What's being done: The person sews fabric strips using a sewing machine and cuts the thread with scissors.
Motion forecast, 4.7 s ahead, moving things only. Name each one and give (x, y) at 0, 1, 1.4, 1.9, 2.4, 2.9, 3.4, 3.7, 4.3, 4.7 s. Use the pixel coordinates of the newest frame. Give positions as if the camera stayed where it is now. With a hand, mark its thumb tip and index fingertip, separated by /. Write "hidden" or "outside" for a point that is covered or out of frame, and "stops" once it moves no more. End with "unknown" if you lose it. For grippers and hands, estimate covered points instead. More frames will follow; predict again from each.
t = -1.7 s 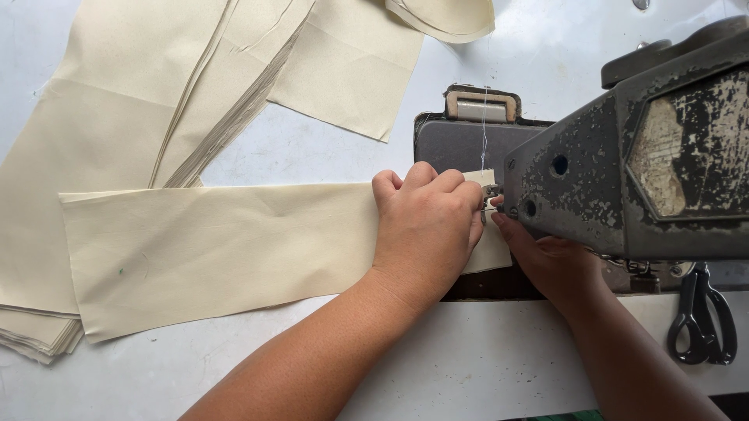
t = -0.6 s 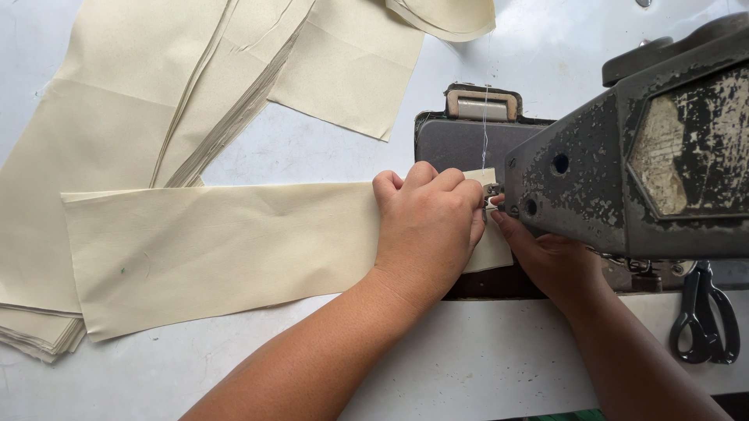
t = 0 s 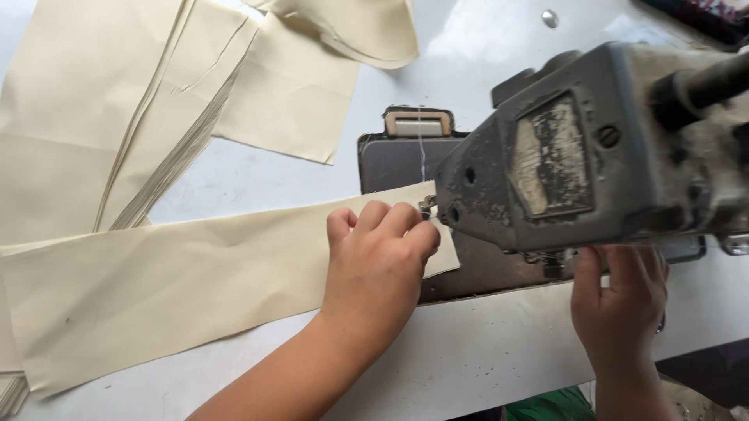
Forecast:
cream fabric strip: (228, 278) (242, 261) (242, 261) (242, 261) (231, 272) stops
black tailor's scissors: hidden (499, 360) (523, 367) (589, 275) stops
left hand: (386, 249)/(418, 257) (479, 324)/(489, 328) (494, 324)/(487, 334) (367, 203)/(389, 237) (426, 251)/(432, 262) (416, 214)/(407, 230) (421, 213)/(414, 220) stops
right hand: (590, 259)/(587, 244) outside/(503, 394) outside/(519, 402) (585, 305)/(602, 264) (449, 264)/(446, 253) (455, 253)/(457, 238) (464, 245)/(461, 242) stops

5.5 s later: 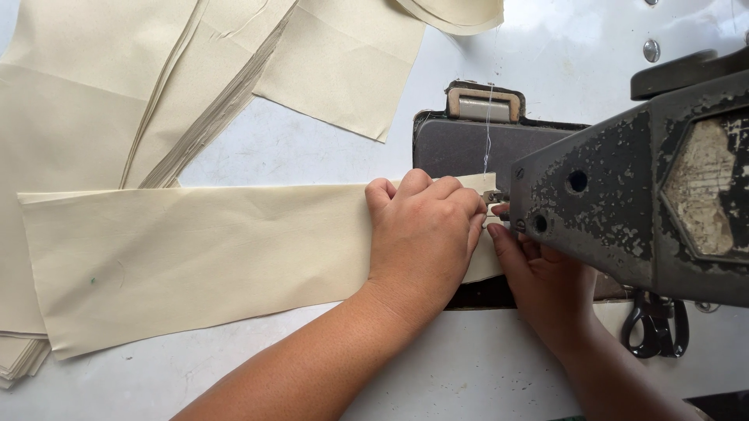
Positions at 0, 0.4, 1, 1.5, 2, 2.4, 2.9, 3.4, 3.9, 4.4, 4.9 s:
cream fabric strip: (260, 250) (255, 249) (285, 255) (311, 246) stops
left hand: (483, 212)/(475, 224) (478, 214)/(478, 217) (460, 262)/(456, 224) (464, 291)/(437, 222) (451, 292)/(437, 228) (445, 288)/(442, 232) (450, 292)/(438, 229) (450, 295)/(439, 233) (450, 298)/(457, 247) stops
right hand: (498, 227)/(501, 209) (489, 219)/(495, 212) (508, 311)/(505, 316) (538, 226)/(538, 239) (521, 284)/(505, 284) (558, 372)/(550, 376) (516, 278)/(511, 281) (515, 279)/(504, 281) (518, 260)/(505, 259) (526, 223)/(516, 220) (531, 159)/(526, 154)

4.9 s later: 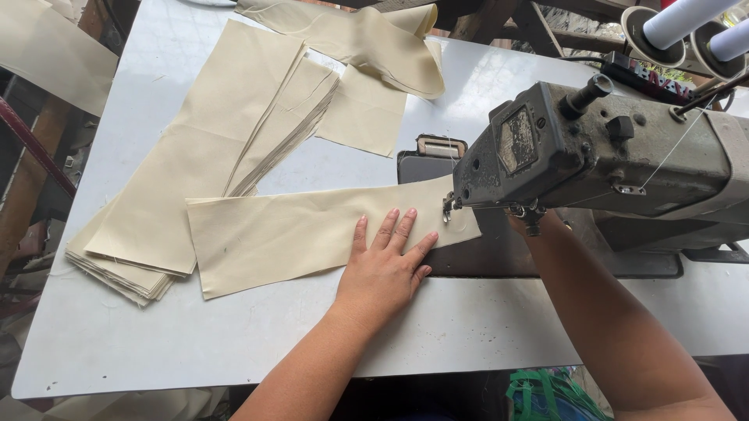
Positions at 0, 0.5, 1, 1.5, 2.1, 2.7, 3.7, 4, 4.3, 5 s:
cream fabric strip: (332, 229) (330, 229) (328, 231) (329, 231) (312, 240) (308, 231) (312, 225) (309, 226) (311, 231) (310, 257)
left hand: (429, 268)/(434, 237) (429, 268)/(434, 236) (430, 269)/(434, 237) (431, 269)/(435, 237) (413, 292)/(415, 246) (430, 234)/(423, 196) (425, 246)/(424, 206) (418, 250)/(419, 209) (421, 257)/(423, 215) (422, 295)/(434, 250)
right hand: (489, 194)/(486, 192) (484, 234)/(487, 232) (454, 229)/(455, 229) (467, 220)/(470, 222) (476, 236)/(470, 215) (570, 292)/(580, 270) (473, 214)/(458, 209) (478, 216)/(463, 218) (482, 249)/(456, 218) (488, 253)/(456, 224)

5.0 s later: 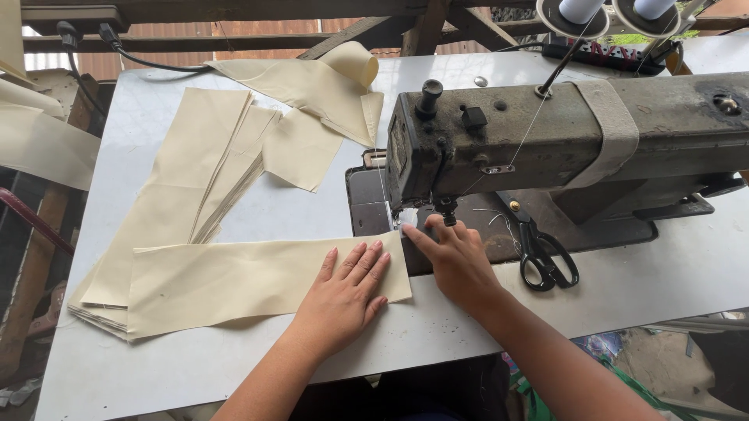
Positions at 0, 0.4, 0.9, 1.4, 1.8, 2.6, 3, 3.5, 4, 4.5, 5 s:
cream fabric strip: (272, 280) (241, 289) (222, 292) (205, 293) (206, 294) (208, 292) (209, 292) (240, 276) (261, 268) (252, 294) (219, 367)
black tailor's scissors: (528, 228) (528, 228) (528, 228) (530, 253) (428, 330) (412, 318) (445, 336) (553, 259) (555, 238) stops
left hand: (384, 299)/(387, 255) (362, 312)/(366, 267) (340, 322)/(348, 277) (330, 326)/(346, 293) (328, 328)/(344, 296) (329, 327)/(345, 296) (329, 328)/(346, 296) (353, 302)/(368, 267) (366, 295)/(382, 263) (363, 332)/(379, 297) (333, 394)/(355, 359)
right hand: (447, 250)/(410, 228) (413, 244)/(402, 232) (439, 251)/(442, 238) (556, 300)/(557, 284) (459, 366)/(466, 377) (451, 341)/(439, 361) (476, 379)/(477, 380) (550, 307)/(577, 294) (422, 263)/(402, 245) (425, 278)/(416, 266) (389, 290)/(348, 282)

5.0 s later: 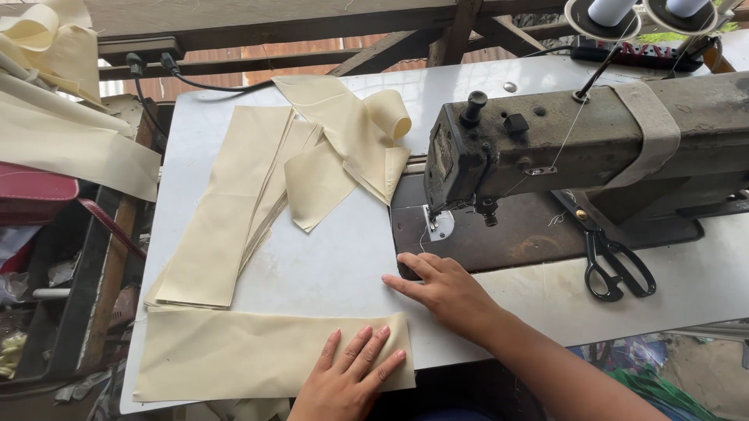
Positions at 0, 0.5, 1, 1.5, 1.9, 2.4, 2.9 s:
cream fabric strip: (277, 355) (251, 364) (259, 352) (314, 317) (321, 311) (337, 288) (339, 280)
left hand: (380, 385)/(402, 351) (367, 365)/(367, 327) (365, 355)/(370, 323) (420, 321)/(423, 283) (427, 323)/(432, 287) (433, 293)/(436, 256) (430, 279)/(434, 243)
right hand: (431, 286)/(392, 279) (396, 291)/(397, 296) (349, 160)/(356, 138) (479, 280)/(457, 265) (515, 275)/(493, 260) (483, 266)/(445, 246) (480, 252)/(442, 229)

